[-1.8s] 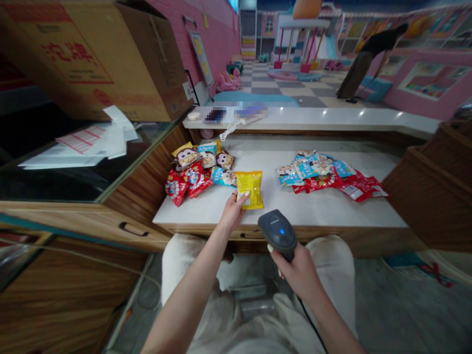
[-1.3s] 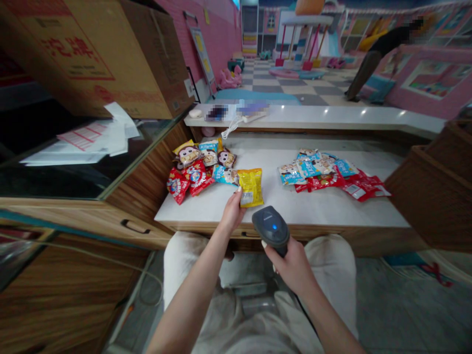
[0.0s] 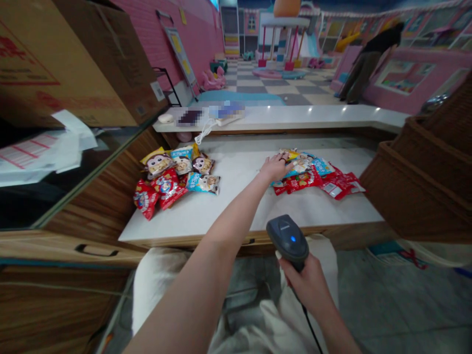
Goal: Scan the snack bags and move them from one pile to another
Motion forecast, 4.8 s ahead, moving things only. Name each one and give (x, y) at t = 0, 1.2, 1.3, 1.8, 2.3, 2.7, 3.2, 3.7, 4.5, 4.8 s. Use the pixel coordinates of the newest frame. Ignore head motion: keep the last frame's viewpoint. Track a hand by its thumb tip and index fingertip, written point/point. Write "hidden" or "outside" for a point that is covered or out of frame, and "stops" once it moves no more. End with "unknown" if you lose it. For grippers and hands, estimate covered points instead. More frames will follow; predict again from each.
gray handheld barcode scanner: (289, 242) (268, 247) (265, 245) (256, 241) (257, 241) (259, 242) (283, 243) (291, 243) (260, 253) (259, 254)
yellow snack bag: (288, 156) (265, 161) stops
blue snack bag: (203, 183) (218, 189) (223, 195) (227, 205) (229, 206) (228, 207) (264, 173) (284, 169) (275, 167) (275, 167)
red snack bag: (146, 198) (146, 198) (146, 198) (146, 198) (146, 198) (146, 198) (146, 198) (146, 198) (149, 195) (134, 198)
left hand: (292, 163)/(289, 153) (219, 188)/(218, 180) (213, 189)/(218, 190) (224, 201)/(226, 197) (226, 202)/(228, 199) (225, 202)/(227, 201) (265, 173)/(266, 163) (285, 173)/(283, 156) (161, 207)/(144, 189) (141, 206)/(127, 194)
right hand: (280, 256)/(284, 268) (257, 262)/(260, 268) (254, 261)/(257, 267) (247, 257)/(251, 262) unknown

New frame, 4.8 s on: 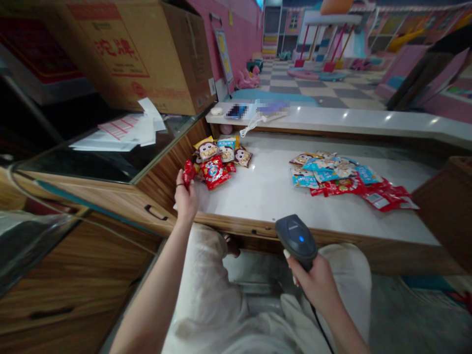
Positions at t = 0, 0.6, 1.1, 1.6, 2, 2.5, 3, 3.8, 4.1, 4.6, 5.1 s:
gray handheld barcode scanner: (297, 242) (296, 239) (288, 236) (289, 236) (302, 238) (328, 238) (311, 238) (294, 239) (295, 238) (288, 235) (287, 235)
red snack bag: (189, 174) (254, 190) (259, 196) (259, 195) (272, 179) (332, 158) (312, 151) stops
red snack bag: (214, 172) (214, 172) (214, 172) (214, 172) (214, 172) (214, 172) (214, 172) (219, 172) (254, 188) (259, 190) (259, 191)
left hand: (194, 182)/(184, 169) (244, 188)/(242, 188) (250, 191)/(247, 193) (250, 191)/(247, 194) (271, 177)/(271, 176) (331, 165)/(338, 149) (268, 178)/(271, 158) (220, 182)/(217, 171) (244, 182)/(245, 183) (255, 183)/(254, 186) (256, 185)/(254, 188)
right hand: (285, 253)/(289, 266) (286, 250)/(286, 256) (282, 249)/(282, 252) (283, 249)/(284, 254) (293, 250)/(292, 254) (319, 248)/(321, 258) (301, 249)/(306, 264) (285, 251)/(284, 254) (286, 249)/(285, 252) (283, 248)/(283, 252) (282, 247)/(283, 255)

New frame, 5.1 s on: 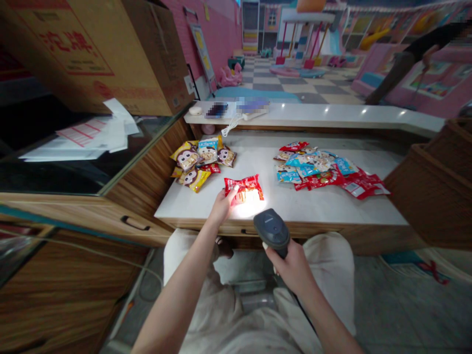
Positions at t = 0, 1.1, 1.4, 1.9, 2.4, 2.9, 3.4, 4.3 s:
gray handheld barcode scanner: (273, 232) (299, 233) (292, 232) (281, 234) (281, 234) (276, 232) (268, 231) (294, 234)
red snack bag: (244, 191) (286, 164) (275, 163) stops
yellow snack bag: (186, 156) (186, 156) (186, 156) (184, 154) (203, 166) (242, 191) (244, 197) (286, 156)
left hand: (241, 185)/(239, 188) (293, 163)/(286, 149) (271, 163)/(265, 149) (201, 164)/(189, 149) (199, 163)/(199, 157) (234, 183)/(238, 186) (239, 188)/(241, 190) (289, 163)/(287, 151)
right hand: (268, 245)/(270, 253) (289, 244)/(291, 252) (283, 244)/(290, 258) (270, 246)/(274, 258) (271, 247)/(274, 257) (267, 244)/(268, 247) (261, 244)/(261, 247) (285, 246)/(285, 255)

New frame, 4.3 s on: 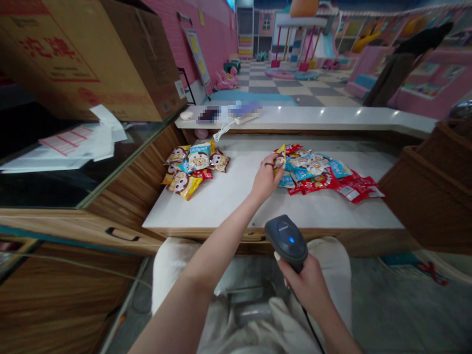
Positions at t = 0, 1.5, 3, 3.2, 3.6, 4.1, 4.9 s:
gray handheld barcode scanner: (288, 243) (270, 245) (263, 244) (275, 245) (296, 244) (290, 243) (278, 245)
yellow snack bag: (278, 161) (276, 172) stops
yellow snack bag: (184, 184) hidden (225, 195) (235, 189) (297, 158) (294, 163) (294, 163)
right hand: (278, 256)/(278, 266) (260, 260)/(263, 271) (258, 261)/(257, 262) (266, 260)/(267, 266) (285, 257)/(292, 273) (281, 258)/(288, 274) (268, 258)/(272, 268)

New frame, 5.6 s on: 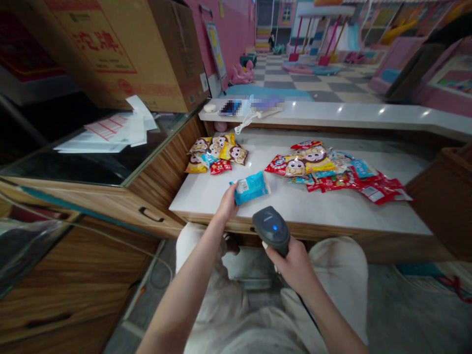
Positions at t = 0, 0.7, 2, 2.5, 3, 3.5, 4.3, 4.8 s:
gray handheld barcode scanner: (272, 232) (270, 227) (329, 235) (309, 233) (303, 232) (297, 236) (287, 229) (286, 227)
blue snack bag: (251, 188) (252, 189) (340, 157) stops
yellow snack bag: (238, 154) (238, 154) (238, 154) (238, 154) (239, 152) (250, 172) (265, 185) (265, 189)
left hand: (240, 178)/(241, 181) (240, 179)/(243, 183) (350, 172)/(341, 155) (279, 161)/(277, 145) (245, 161)/(238, 147) (244, 171)/(249, 165) (257, 188)/(258, 183) (261, 187)/(259, 184)
right hand: (268, 245)/(266, 244) (264, 239)/(266, 246) (320, 245)/(326, 262) (300, 244)/(305, 259) (293, 244)/(300, 260) (288, 247)/(289, 256) (279, 242)/(279, 245) (279, 238)/(282, 244)

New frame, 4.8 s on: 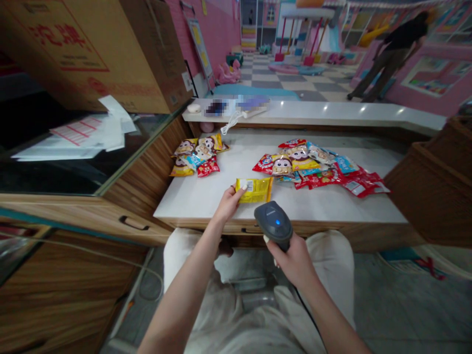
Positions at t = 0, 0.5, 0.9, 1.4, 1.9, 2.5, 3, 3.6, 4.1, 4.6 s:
gray handheld barcode scanner: (274, 226) (274, 224) (282, 230) (305, 231) (303, 232) (285, 233) (281, 233) (269, 225) stops
yellow snack bag: (254, 190) (254, 191) (256, 191) (306, 142) (310, 148) stops
red snack bag: (208, 167) (208, 167) (208, 167) (208, 167) (208, 167) (212, 165) (241, 184) (247, 192) (248, 192) (245, 194)
left hand: (249, 188)/(248, 185) (244, 184)/(244, 187) (247, 182)/(245, 188) (310, 152)/(308, 139) (294, 163)/(296, 146) (212, 171)/(212, 162) (231, 180)/(234, 180) (238, 188)/(239, 188) stops
right hand: (268, 238)/(271, 244) (267, 237)/(271, 245) (275, 242)/(276, 248) (296, 243)/(300, 254) (293, 244)/(300, 259) (275, 246)/(277, 258) (272, 247)/(271, 249) (264, 238)/(268, 246) (264, 238)/(268, 248) (261, 238)/(262, 241)

